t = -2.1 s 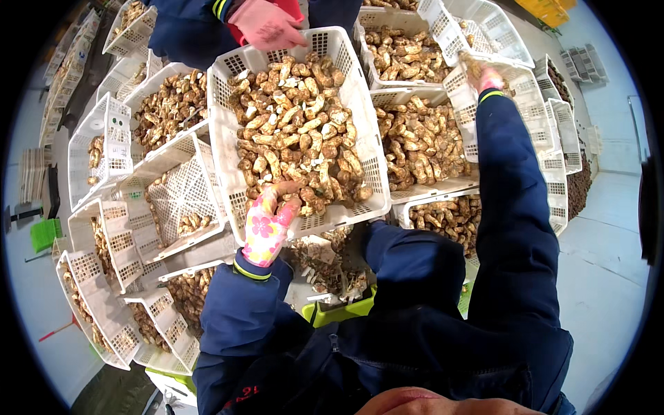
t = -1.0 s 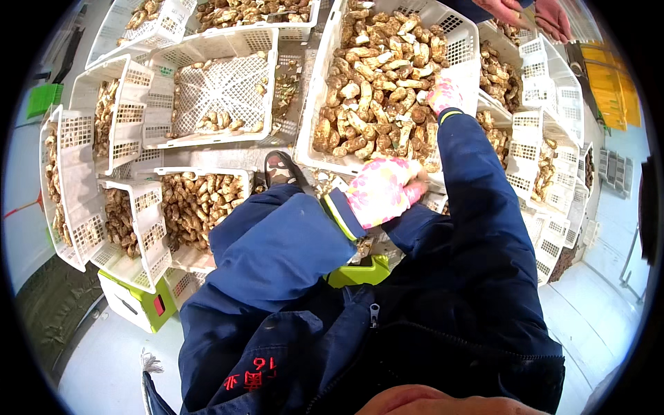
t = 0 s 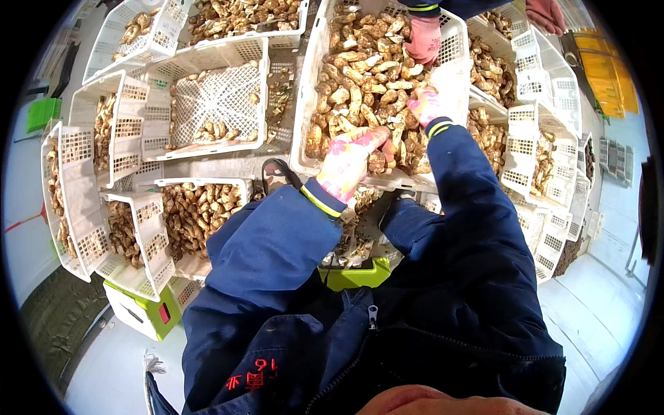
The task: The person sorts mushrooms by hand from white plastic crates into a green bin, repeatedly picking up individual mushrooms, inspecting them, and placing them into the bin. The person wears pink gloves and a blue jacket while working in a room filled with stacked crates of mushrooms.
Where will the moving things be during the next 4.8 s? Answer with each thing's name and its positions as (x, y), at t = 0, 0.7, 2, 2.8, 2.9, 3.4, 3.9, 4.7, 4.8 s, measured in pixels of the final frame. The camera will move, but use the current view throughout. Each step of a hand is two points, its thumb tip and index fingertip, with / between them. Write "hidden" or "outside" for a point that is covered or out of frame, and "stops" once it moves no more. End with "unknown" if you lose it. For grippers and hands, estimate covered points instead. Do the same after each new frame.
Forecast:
bunch of long mushrooms: (378, 159) (376, 159) (318, 117) (319, 105) (310, 106) (294, 106) (297, 106) (339, 101) (328, 89)
left hand: (380, 130)/(389, 134) (376, 135)/(388, 134) (311, 93)/(317, 80) (297, 83)/(318, 67) (288, 82)/(309, 67) (279, 84)/(289, 72) (297, 86)/(302, 77) (332, 93)/(350, 77) (313, 87)/(335, 66)
right hand: (410, 101)/(415, 97) (374, 69)/(374, 60) (371, 125)/(380, 108) (390, 137)/(399, 113) (395, 128)/(400, 104) (353, 135)/(358, 125) (343, 101)/(356, 92) (376, 60)/(363, 37) (377, 86)/(370, 76)

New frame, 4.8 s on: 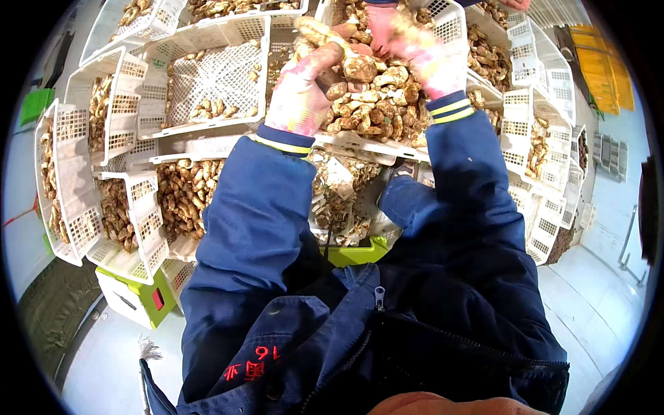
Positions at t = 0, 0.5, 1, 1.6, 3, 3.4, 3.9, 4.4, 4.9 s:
bunch of long mushrooms: (334, 52) (323, 75) (340, 62) (318, 64) (326, 62) (372, 83) (462, 213) (488, 232) (495, 247)
round-capped mushroom: hidden hidden hidden hidden hidden (453, 98) (491, 199) (513, 227) (526, 247)
left hand: (322, 47)/(340, 33) (320, 58)/(334, 51) (317, 54)/(348, 43) (292, 49)/(326, 22) (265, 48)/(324, 20) (337, 57)/(378, 46) (458, 200)/(477, 190) (492, 209)/(493, 206) (516, 228)/(516, 221)
right hand: (376, 57)/(370, 48) (359, 117)/(359, 104) (394, 37)/(393, 25) (355, 121)/(356, 107) (377, 123)/(393, 126) (471, 106)/(465, 71) (479, 204)/(479, 186) (487, 248)/(507, 224) (522, 260)/(526, 239)

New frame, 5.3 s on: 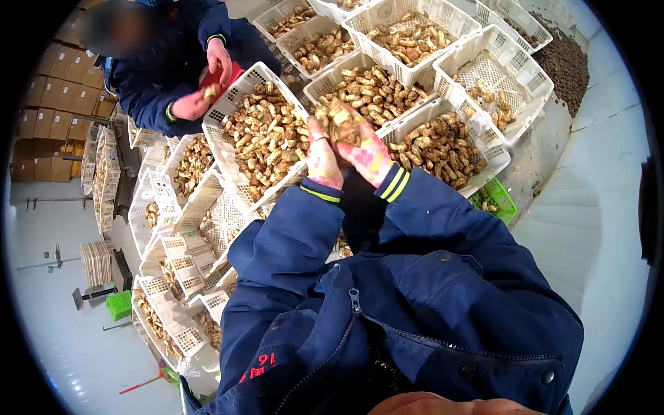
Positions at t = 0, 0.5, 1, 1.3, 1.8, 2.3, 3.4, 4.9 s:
bunch of long mushrooms: (341, 124) (368, 87) (372, 95) (377, 80) outside hidden hidden hidden
pale-stemmed mushroom: hidden hidden (323, 80) (290, 117) (286, 173) (268, 166) (234, 179) hidden
left hand: (318, 117)/(339, 111) (349, 93)/(341, 80) (329, 85)/(325, 77) (285, 120)/(286, 111) (280, 176)/(286, 172) (256, 166)/(269, 155) (230, 187)/(235, 181) (207, 183)/(211, 174)
right hand: (345, 140)/(348, 106) (387, 88)/(367, 82) (388, 90)/(366, 84) (389, 74)/(369, 70) outside (267, 107)/(264, 105) (270, 159)/(268, 155) (296, 126)/(294, 123)

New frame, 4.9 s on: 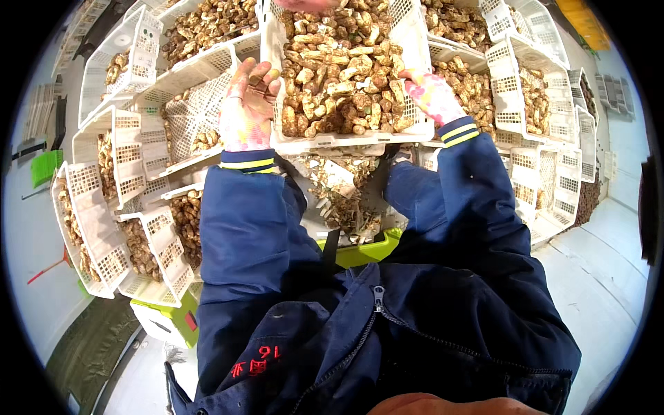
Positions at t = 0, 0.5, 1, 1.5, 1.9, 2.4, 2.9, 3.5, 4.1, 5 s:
thick brown-capped mushroom: hidden hidden (374, 62) (343, 59) (373, 63) (359, 68) (356, 75) (510, 91) hidden hidden
left hand: (240, 75)/(252, 62) (253, 77)/(266, 62) (332, 82)/(328, 70) (336, 80)/(325, 63) (354, 94)/(350, 73) (355, 92)/(364, 90) (361, 105)/(351, 90) (340, 104)/(341, 94) (353, 128)/(346, 122) (181, 93)/(189, 79)
right hand: (408, 85)/(401, 75) (365, 113)/(359, 90) (393, 70)/(389, 36) (382, 61)/(377, 51) (381, 61)/(369, 61) (373, 65)/(354, 61) (357, 86)/(365, 91) (516, 84)/(507, 79) (344, 119)/(335, 101) (346, 118)/(339, 102)

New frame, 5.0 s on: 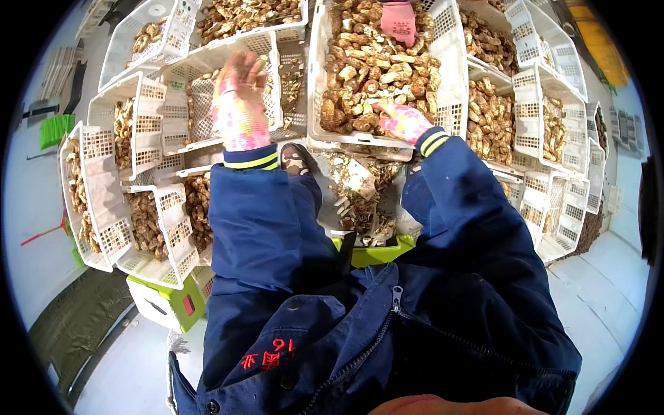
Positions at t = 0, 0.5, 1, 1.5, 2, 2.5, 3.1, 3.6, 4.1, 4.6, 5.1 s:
large wide-capped mushroom: (334, 116) (334, 116) (417, 99) (412, 64) (438, 74) (482, 72) (541, 219) hidden hidden hidden hidden
left hand: (231, 66)/(239, 54) (262, 61)/(274, 49) (386, 98)/(387, 66) (397, 93)/(396, 85) (400, 81)/(405, 79) (350, 54)/(365, 56) (330, 52)/(341, 53) (300, 46)/(317, 40) (295, 54)/(315, 48) (314, 58)/(323, 55) (306, 59)/(319, 55)
right hand: (381, 121)/(375, 105) (371, 124)/(370, 117) (446, 98)/(418, 84) (418, 83)/(406, 78) (436, 77)/(419, 73) (482, 79)/(466, 65) (547, 215)/(544, 209) (481, 98)/(472, 87) (376, 100)/(370, 86) (373, 98)/(367, 91) (369, 117)/(370, 110)

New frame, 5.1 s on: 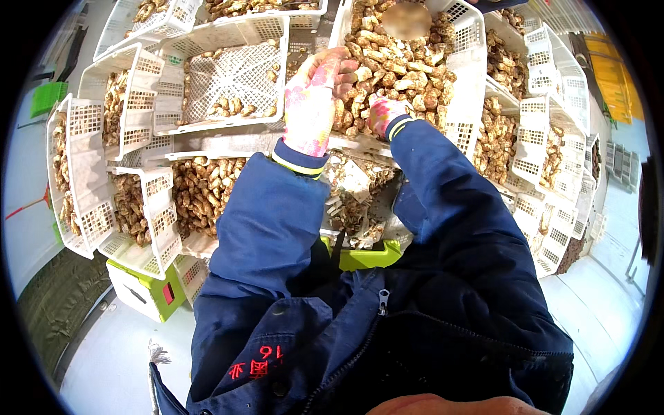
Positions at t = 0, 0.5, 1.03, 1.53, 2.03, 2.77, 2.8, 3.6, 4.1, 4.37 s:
handful of short mushrooms: hidden hidden (345, 85) (363, 67) (345, 71) (351, 80) (347, 79) (390, 104) (354, 77) (356, 91)
left hand: (332, 57)/(343, 53) (341, 56)/(350, 54) (333, 63)/(347, 56) (377, 74)/(354, 54) (307, 45)/(354, 42) (325, 57)/(352, 31) (323, 58)/(349, 33) (384, 86)/(399, 77) (330, 60)/(359, 36) (346, 64)/(368, 54)
right hand: (375, 121)/(377, 113) (385, 102)/(385, 98) (375, 90)/(370, 81) (402, 59)/(388, 56) (392, 119)/(387, 110) (410, 87)/(409, 75) (406, 103)/(404, 91) (445, 85)/(430, 56) (408, 108)/(409, 96) (405, 109)/(405, 95)

